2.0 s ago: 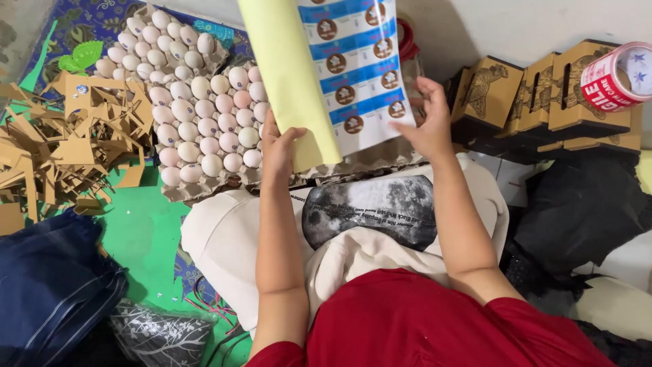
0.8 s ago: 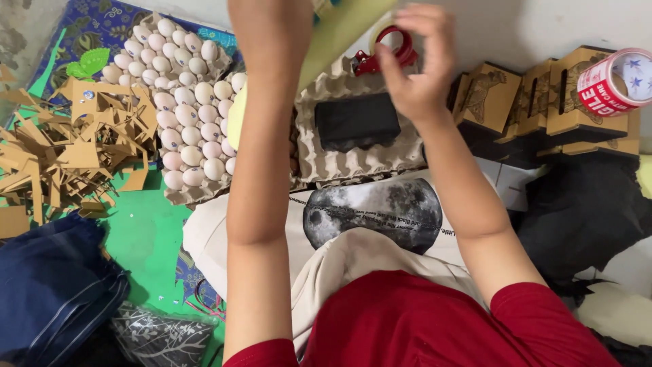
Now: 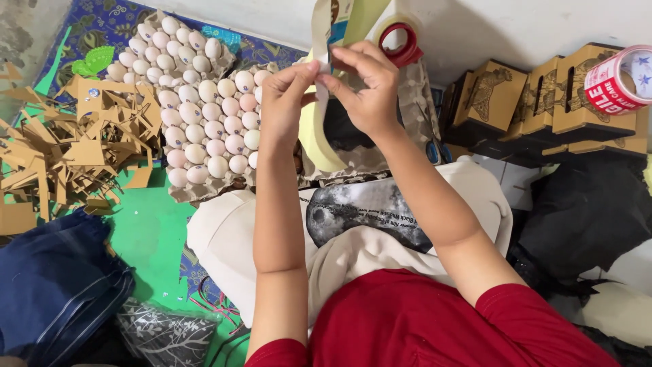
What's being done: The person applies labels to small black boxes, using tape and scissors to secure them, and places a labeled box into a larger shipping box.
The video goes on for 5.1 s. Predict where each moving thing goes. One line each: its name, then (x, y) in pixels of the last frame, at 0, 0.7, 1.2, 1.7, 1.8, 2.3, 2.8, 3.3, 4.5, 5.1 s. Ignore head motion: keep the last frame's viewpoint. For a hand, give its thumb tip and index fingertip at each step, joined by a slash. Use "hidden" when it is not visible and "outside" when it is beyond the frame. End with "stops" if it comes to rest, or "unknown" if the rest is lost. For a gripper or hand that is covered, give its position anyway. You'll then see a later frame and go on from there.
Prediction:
label sheet with yellow backing: (328, 87) (324, 53) (335, 43) (335, 38) (340, 37) (293, 70) (201, 88) (237, 110) stops
blue and white sticker label: hidden hidden hidden hidden (336, 50) (332, 23) (393, 49) (402, 75) (353, 117) (395, 101)
small black box: (348, 126) (348, 126) (348, 126) (348, 126) (348, 126) (348, 126) (348, 126) (348, 126) (348, 126) (358, 109)
left hand: (311, 67)/(322, 70) (318, 80)/(318, 73) (313, 73)/(311, 68) (311, 77)/(309, 70) (298, 72)/(297, 68) (223, 58)/(225, 51) (126, 143)/(125, 141) (179, 156)/(148, 167) (352, 134)/(354, 132) (366, 127)/(331, 105)
right hand: (318, 77)/(329, 50) (329, 80)/(328, 74) (330, 77)/(325, 68) (331, 71)/(330, 73) (335, 65)/(336, 65) (363, 38)/(361, 37) (403, 64)/(401, 64) (412, 83)/(413, 88) (366, 121)/(386, 104) (409, 97)/(410, 102)

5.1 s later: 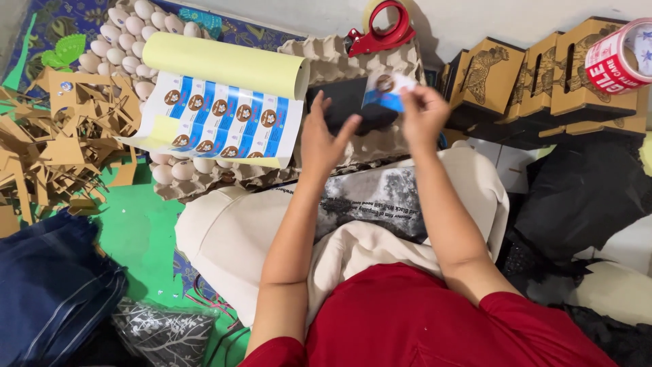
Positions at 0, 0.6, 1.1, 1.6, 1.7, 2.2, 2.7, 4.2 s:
blue and white sticker label: (388, 90) (397, 87) (346, 96) (341, 100) stops
left hand: (359, 119)/(320, 95) (332, 124)/(315, 106) (310, 105)/(318, 110) (327, 104)/(320, 111) (323, 104)/(321, 114) (328, 102)/(320, 113) (318, 102)/(319, 111) (320, 106)/(319, 114)
right hand: (403, 85)/(405, 90) (401, 80)/(408, 82) (358, 89)/(365, 88) (355, 91)/(359, 92) stops

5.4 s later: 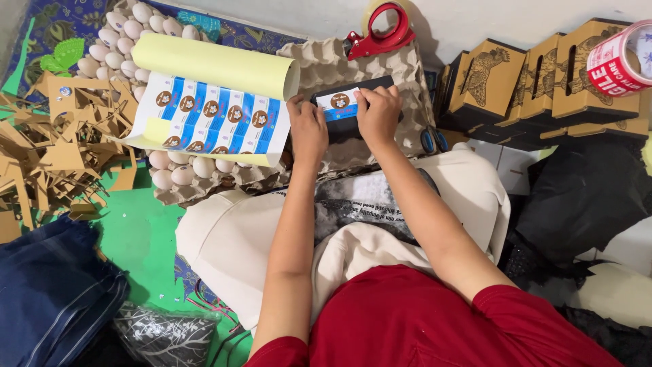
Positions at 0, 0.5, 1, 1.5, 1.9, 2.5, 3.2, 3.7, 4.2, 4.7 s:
left hand: (319, 106)/(317, 115) (319, 107)/(316, 117) (318, 107)/(316, 117) (317, 108)/(315, 117) (319, 112)/(318, 95) (323, 111)/(321, 98) (348, 129)/(316, 94) (350, 140)/(310, 95) (317, 117)/(313, 99) (342, 141)/(315, 98)
right hand: (354, 92)/(359, 90) (353, 92)/(359, 89) (354, 92)/(363, 83) (355, 94)/(362, 85) (359, 93)/(359, 89) (349, 98)/(359, 90) (357, 94)/(364, 77) (341, 114)/(375, 82) (301, 163)/(307, 113) (312, 152)/(322, 104)

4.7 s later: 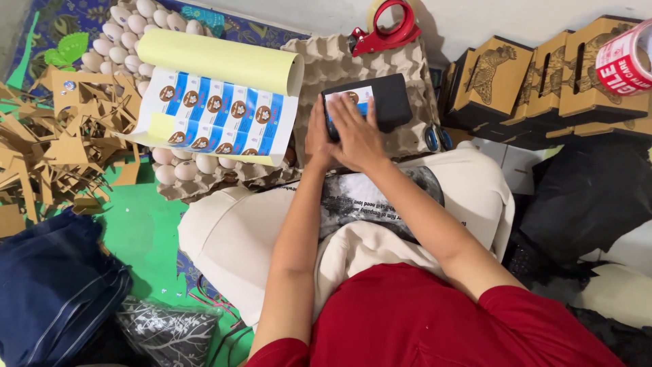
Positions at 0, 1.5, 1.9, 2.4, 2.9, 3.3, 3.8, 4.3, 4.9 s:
right hand: (317, 151)/(328, 103) (329, 135)/(352, 91) (334, 117)/(371, 76) (322, 142)/(337, 98) (339, 130)/(354, 93) (339, 129)/(355, 92) (347, 128)/(361, 92) (336, 134)/(351, 94) (330, 142)/(341, 97)

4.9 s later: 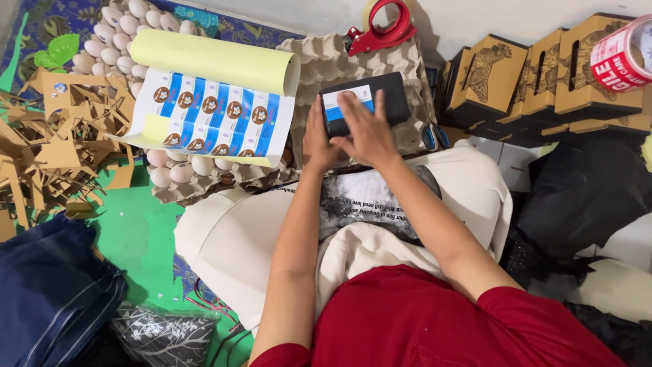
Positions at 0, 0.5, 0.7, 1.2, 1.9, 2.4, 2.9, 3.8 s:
red and white fragile tape roll: (624, 56) (624, 56) (624, 56) (624, 56) (624, 56) (624, 56) (624, 56) (508, 57)
left hand: (351, 138)/(320, 95) (350, 138)/(318, 96) (350, 141)/(318, 96) (348, 139)/(317, 97) (353, 138)/(319, 96) (353, 138)/(317, 96) (350, 136)/(314, 99) (371, 136)/(354, 108)
right hand: (327, 142)/(338, 96) (344, 128)/(353, 90) (337, 139)/(350, 91) (343, 137)/(351, 98) (354, 120)/(367, 88) (366, 117)/(380, 88) (405, 90)/(434, 53) (481, 95)/(504, 78)

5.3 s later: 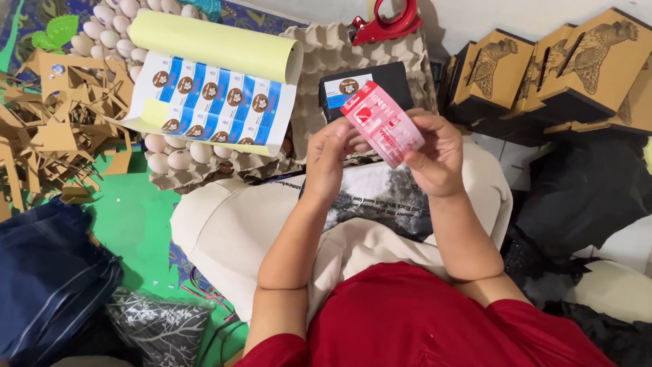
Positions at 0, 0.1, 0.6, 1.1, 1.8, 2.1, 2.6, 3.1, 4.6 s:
red and white fragile tape roll: (382, 123) (379, 124) (372, 120) (380, 117) (384, 125) (377, 116) (387, 115) stops
left hand: (341, 127)/(366, 120) (346, 125)/(366, 125) (384, 164)/(381, 148) (388, 162)/(384, 160) (359, 132)/(365, 115) (368, 143)/(365, 123) (385, 160)/(388, 146) (386, 151)/(389, 140) (395, 140)/(390, 140)
right hand: (402, 159)/(410, 124) (396, 161)/(407, 128) (400, 149)/(393, 133) (398, 144)/(401, 133) (395, 164)/(403, 152) (394, 149)/(395, 145) (405, 140)/(405, 129) (401, 137)/(402, 123) (407, 134)/(402, 123)

